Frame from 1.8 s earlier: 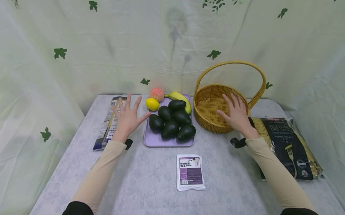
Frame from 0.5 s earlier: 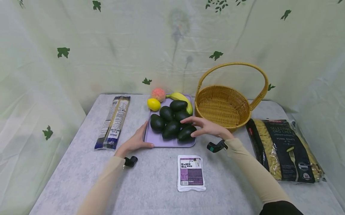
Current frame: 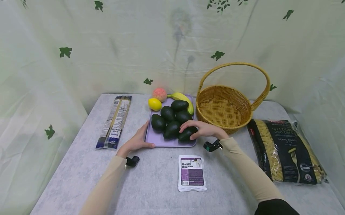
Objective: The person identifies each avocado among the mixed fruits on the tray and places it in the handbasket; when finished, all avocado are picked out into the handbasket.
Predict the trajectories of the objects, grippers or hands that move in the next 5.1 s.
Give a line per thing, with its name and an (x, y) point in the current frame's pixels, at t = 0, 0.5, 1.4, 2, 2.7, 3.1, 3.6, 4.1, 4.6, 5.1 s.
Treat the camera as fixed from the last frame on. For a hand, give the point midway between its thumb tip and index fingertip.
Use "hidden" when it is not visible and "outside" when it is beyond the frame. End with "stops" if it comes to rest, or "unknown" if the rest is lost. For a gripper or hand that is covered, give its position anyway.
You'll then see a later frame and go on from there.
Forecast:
dark green avocado: (188, 134) (187, 136) (202, 108) (216, 99) (216, 101) (213, 104) stops
right hand: (181, 136) (181, 137) (199, 104) (212, 94) (211, 96) (208, 97) (213, 95) (208, 99) (189, 114) (171, 128)

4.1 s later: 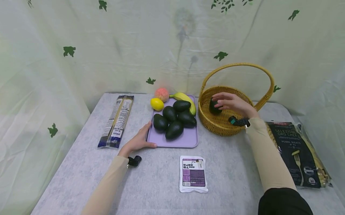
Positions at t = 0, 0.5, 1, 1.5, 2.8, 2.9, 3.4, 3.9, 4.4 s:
dark green avocado: (174, 131) (174, 131) (174, 131) (173, 132) (218, 102) (221, 101) (230, 96) (230, 100) (227, 103)
right hand: (211, 99) (192, 114) (173, 128) (167, 130) (214, 96) (218, 95) (224, 90) (224, 95) (223, 98)

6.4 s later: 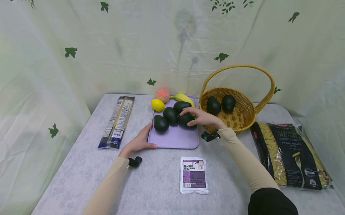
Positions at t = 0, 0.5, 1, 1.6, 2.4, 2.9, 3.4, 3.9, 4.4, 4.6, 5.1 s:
dark green avocado: (187, 121) (186, 121) (186, 121) (201, 110) (212, 111) (211, 115) stops
right hand: (179, 119) (178, 123) (178, 120) (197, 108) (207, 109) (205, 114) (207, 111) (198, 110) (172, 120) (163, 122) (152, 123)

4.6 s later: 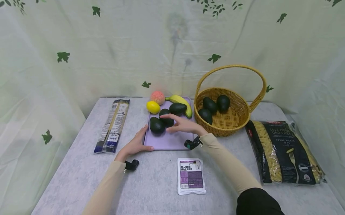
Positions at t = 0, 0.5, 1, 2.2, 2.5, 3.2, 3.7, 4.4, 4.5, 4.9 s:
dark green avocado: (157, 126) (157, 126) (159, 125) (221, 109) (224, 113) (220, 121) stops
right hand: (159, 123) (148, 125) (151, 126) (218, 106) (220, 109) (214, 118) (216, 115) (194, 109) (188, 111) (171, 114)

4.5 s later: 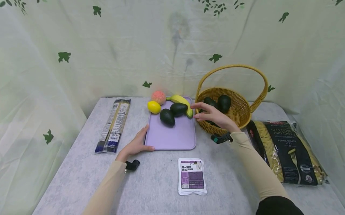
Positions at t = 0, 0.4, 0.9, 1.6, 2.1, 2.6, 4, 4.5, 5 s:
dark green avocado: (167, 118) (167, 118) (167, 118) (168, 118) (187, 115) (221, 108) (233, 119) stops
right hand: (189, 111) (171, 114) (160, 115) (160, 116) (181, 111) (217, 104) (227, 114) (228, 110) (214, 107)

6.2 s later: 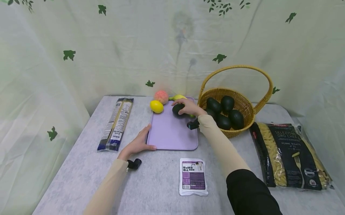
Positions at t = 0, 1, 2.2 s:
dark green avocado: (180, 110) (183, 106) (239, 102)
right hand: (171, 109) (174, 104) (232, 99)

